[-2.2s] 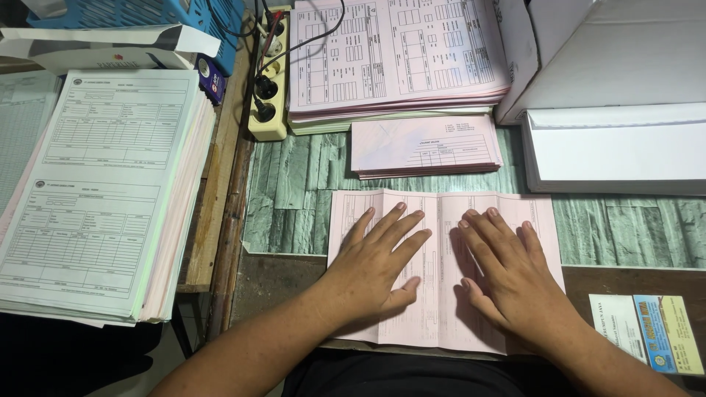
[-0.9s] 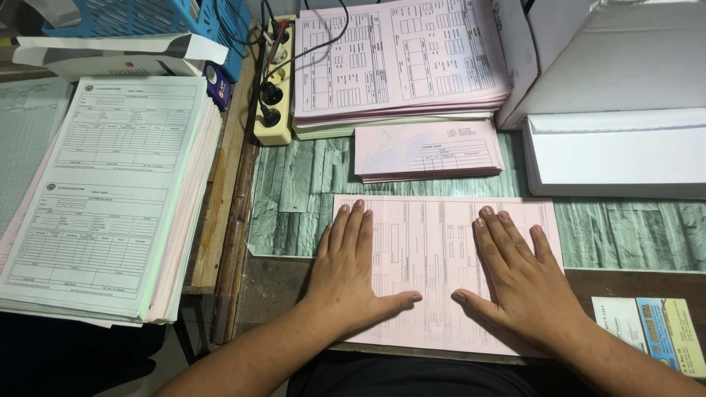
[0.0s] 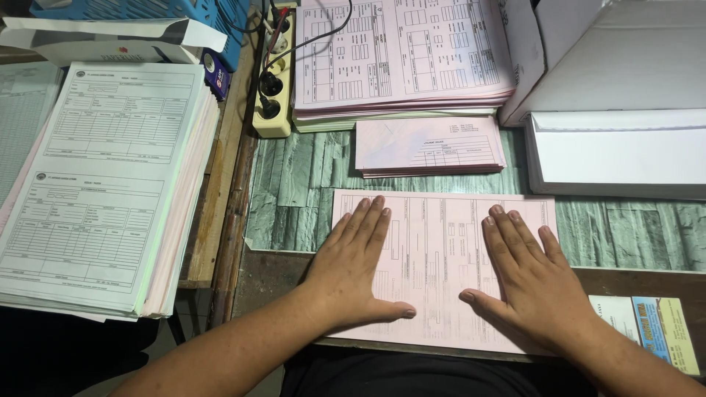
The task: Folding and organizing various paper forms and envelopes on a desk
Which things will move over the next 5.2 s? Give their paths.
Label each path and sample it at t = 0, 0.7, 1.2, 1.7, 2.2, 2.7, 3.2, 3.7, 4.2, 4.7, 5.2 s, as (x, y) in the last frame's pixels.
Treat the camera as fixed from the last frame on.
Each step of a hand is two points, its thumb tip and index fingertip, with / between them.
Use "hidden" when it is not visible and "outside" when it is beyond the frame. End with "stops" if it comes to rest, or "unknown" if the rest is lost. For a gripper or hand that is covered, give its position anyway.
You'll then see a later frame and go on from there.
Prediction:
pink folded form with blue smudge: (429, 144) (431, 143) (423, 143) (460, 135) (451, 163) (459, 177) (464, 174) (449, 178) (461, 244) (450, 269) (451, 270)
left hand: (414, 315)/(388, 209) (388, 166)/(396, 150) (389, 159)/(392, 151) (383, 155)/(394, 159) (412, 222)/(414, 197) (404, 196)/(391, 225) (384, 203)/(400, 210) (402, 184)/(404, 172) (363, 230)/(335, 157) (362, 257)/(346, 179) (371, 255)/(374, 194)
right hand: (465, 295)/(485, 218) (461, 209)/(448, 188) (474, 196)/(465, 188) (492, 174)/(519, 142) (474, 198)/(473, 170) (483, 208)/(479, 193) (495, 214)/(486, 187) (543, 157)/(505, 139) (575, 235)/(571, 220) (537, 276)/(554, 222) (539, 265)/(586, 198)

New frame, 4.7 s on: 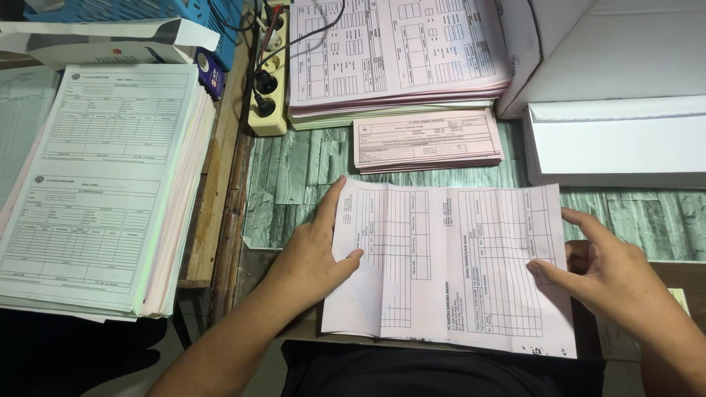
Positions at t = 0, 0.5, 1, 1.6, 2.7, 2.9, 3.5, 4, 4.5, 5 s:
left hand: (359, 254)/(342, 176) (368, 252)/(369, 191) (445, 313)/(444, 247) (450, 320)/(455, 232) (459, 323)/(461, 235) (461, 317)/(458, 234) (432, 305)/(412, 209) (444, 317)/(409, 208) (413, 313)/(386, 222) (396, 174)/(402, 145)
right hand: (536, 270)/(552, 216) (537, 259)/(584, 190) (441, 280)/(442, 220) (443, 286)/(454, 216) (464, 256)/(471, 222) (453, 269)/(456, 216) (469, 283)/(482, 206) (446, 289)/(452, 218) (471, 301)/(488, 227) (476, 244)/(456, 214)

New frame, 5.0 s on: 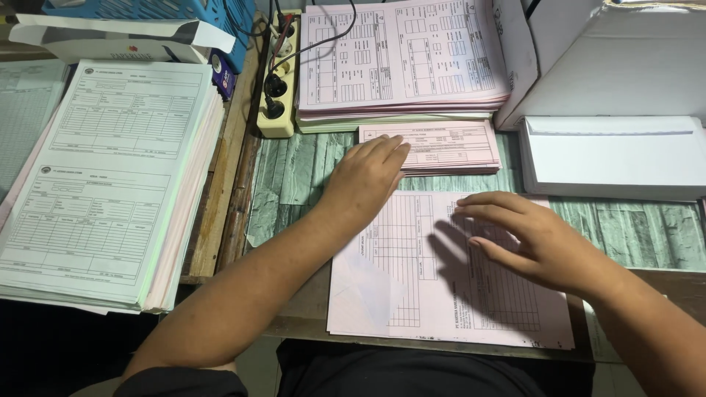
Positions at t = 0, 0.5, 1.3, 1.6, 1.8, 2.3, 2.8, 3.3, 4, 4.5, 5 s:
pink folded form with dense print: (428, 146) (456, 141) (487, 172) (474, 180) (461, 188) (471, 182) (480, 169) (492, 180) (469, 264) (454, 268) (455, 269)
left hand: (399, 176)/(406, 148) (398, 169)/(411, 161) (449, 203)/(441, 205) (447, 208)/(437, 197) (445, 208)/(440, 198) (409, 200)/(423, 160) (391, 175)/(384, 198) (411, 165)/(399, 127) (364, 254)/(346, 184) (355, 262)/(341, 193) (465, 301)/(458, 227)
right hand: (476, 243)/(457, 215) (495, 204)/(475, 186) (486, 196)/(487, 193) (484, 196)/(479, 185) (487, 195)/(489, 171) (506, 199)/(495, 182) (543, 180)/(527, 167) (563, 167)/(568, 142) (552, 269)/(567, 188) (530, 266)/(525, 225) (468, 270)/(476, 210)

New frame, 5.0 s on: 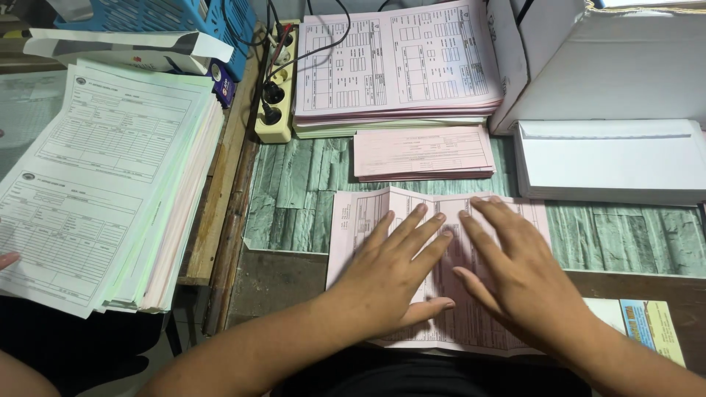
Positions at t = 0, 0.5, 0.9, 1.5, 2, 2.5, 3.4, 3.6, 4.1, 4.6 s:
pink folded form with faint print: (424, 152) (424, 152) (424, 152) (424, 152) (421, 150) (418, 150) (481, 182) (479, 183) (483, 181) (480, 191)
left hand: (453, 304)/(447, 231) (444, 311)/(443, 236) (435, 311)/(417, 220) (409, 304)/(371, 214) (389, 183)/(403, 159) (387, 171)/(401, 159) (433, 228)/(427, 192) (436, 236)/(428, 175) (433, 229)/(437, 179) (434, 232)/(437, 185)
right hand: (458, 273)/(465, 214) (434, 282)/(441, 219) (434, 291)/(449, 217) (470, 281)/(490, 213) (465, 228)/(445, 198) (464, 215)/(450, 208) (466, 212)/(468, 162) (463, 213)/(466, 165) (464, 215)/(467, 172) (467, 208)/(467, 168)

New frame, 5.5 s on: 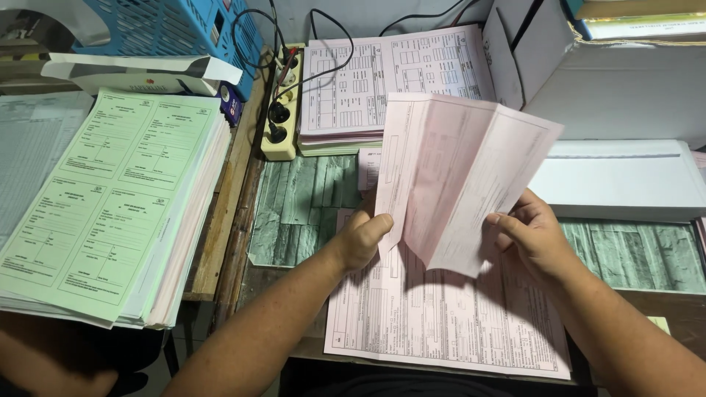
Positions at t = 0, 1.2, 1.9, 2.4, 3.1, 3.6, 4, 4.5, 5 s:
pink folded form with faint print: (461, 182) (458, 251) (446, 290) stops
pink folded form with lined tables: (370, 168) (370, 168) (370, 168) (370, 168) (370, 168) (370, 168) (370, 168) (370, 168) (425, 168)
left hand: (389, 239)/(405, 225) (357, 246)/(333, 175) (383, 275)/(374, 233) (451, 318)/(442, 253) (404, 309)/(380, 224) (447, 338)/(440, 255) (420, 317)/(404, 233) (399, 227)/(394, 193) (400, 192)/(405, 186)
right hand: (487, 217)/(489, 202) (574, 264)/(602, 193) (530, 288)/(534, 231) (447, 298)/(441, 243) (481, 306)/(492, 237) (434, 305)/(436, 243) (457, 307)/(465, 236) (470, 260)/(469, 234) (471, 240)/(462, 234)

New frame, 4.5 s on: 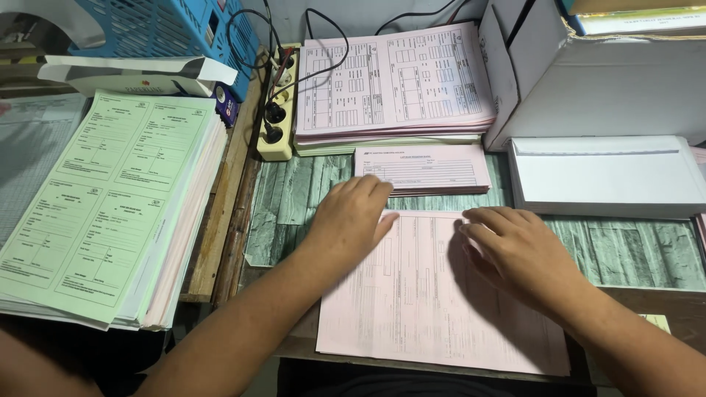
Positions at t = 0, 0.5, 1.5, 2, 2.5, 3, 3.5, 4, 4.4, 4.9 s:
pink folded form with lined tables: (421, 168) (421, 165) (462, 145) (460, 186) (466, 200) (468, 177) (469, 202) (459, 253) (436, 287) (435, 289)
left hand: (395, 224)/(390, 191) (397, 189)/(402, 183) (382, 173)/(385, 164) (431, 228)/(426, 212) (422, 239)/(431, 241) (392, 200)/(400, 197) (413, 199)/(415, 176) (352, 237)/(333, 177) (341, 269)/(326, 214) (448, 334)/(451, 272)
right hand: (467, 257)/(466, 231) (468, 237)/(458, 231) (497, 216)/(533, 167) (480, 234)/(472, 178) (472, 230)/(470, 212) (522, 206)/(519, 179) (525, 197)/(517, 174) (564, 256)/(551, 244) (525, 294)/(543, 227) (479, 291)/(494, 225)

